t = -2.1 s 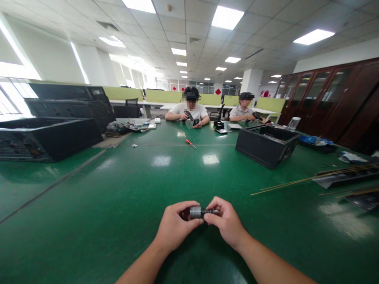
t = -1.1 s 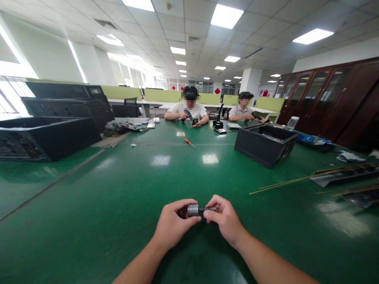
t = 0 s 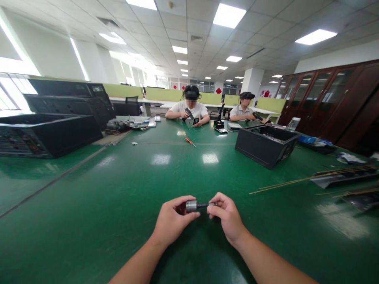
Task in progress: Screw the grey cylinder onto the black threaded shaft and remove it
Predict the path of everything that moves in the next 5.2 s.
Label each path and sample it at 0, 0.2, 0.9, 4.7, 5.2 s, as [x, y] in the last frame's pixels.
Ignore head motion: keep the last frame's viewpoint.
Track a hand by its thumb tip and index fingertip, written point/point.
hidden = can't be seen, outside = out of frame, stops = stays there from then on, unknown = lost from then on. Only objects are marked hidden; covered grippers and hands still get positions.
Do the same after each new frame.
right hand: [208, 208]/[212, 207] [208, 207]/[212, 206] [210, 205]/[213, 204] [185, 230]/[179, 231] [187, 239]/[179, 227]

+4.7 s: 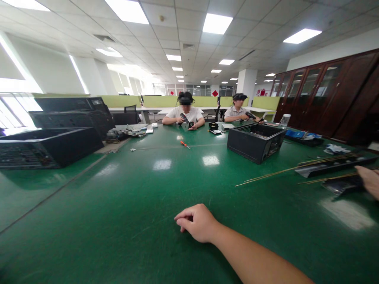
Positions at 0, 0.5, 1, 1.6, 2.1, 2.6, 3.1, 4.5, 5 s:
grey cylinder with black shaft: hidden hidden [150, 221] [183, 209] stops
right hand: [177, 221]/[172, 222] [178, 228]/[172, 219] [181, 222]/[179, 198] [191, 216]/[187, 206] [189, 217]/[187, 213] [187, 213]/[187, 212] stops

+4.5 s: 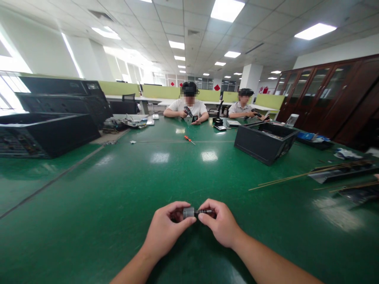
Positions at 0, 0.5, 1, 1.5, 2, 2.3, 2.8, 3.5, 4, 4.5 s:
small metal coil spring: [203, 211] [204, 211] [204, 210] [205, 211] [205, 210] [205, 209] [206, 208] [207, 207] stops
right hand: [200, 216]/[199, 217] [199, 216]/[199, 216] [199, 215]/[200, 215] [199, 215]/[200, 215] [199, 214]/[200, 214] [199, 213]/[201, 215] [200, 211]/[202, 214] [202, 209]/[204, 212] [202, 208]/[204, 210] [204, 207]/[206, 208]

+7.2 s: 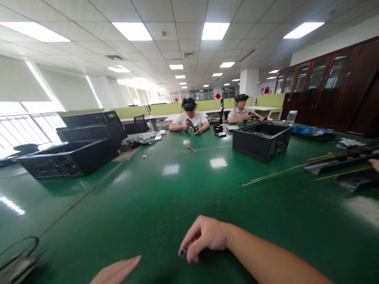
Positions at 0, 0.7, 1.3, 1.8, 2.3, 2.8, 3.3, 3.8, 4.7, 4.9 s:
right hand: [187, 257]/[180, 253] [192, 245]/[179, 254] [191, 244]/[178, 248] [190, 246]/[177, 247] [195, 212]/[193, 206] [205, 210]/[198, 197] [199, 209]/[199, 206] [199, 209]/[199, 206] [200, 205]/[200, 208] [200, 205]/[201, 208]

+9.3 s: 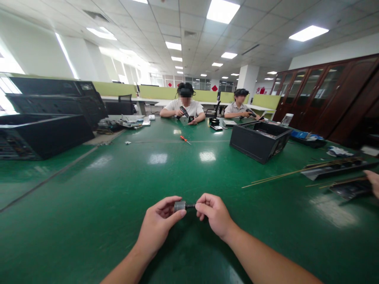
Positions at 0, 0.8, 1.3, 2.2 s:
small metal coil spring: [198, 205] [200, 204] [201, 201] [211, 192]
right hand: [196, 206]/[197, 209] [198, 202]/[199, 207] [200, 201]/[201, 207] [212, 187]/[210, 198]

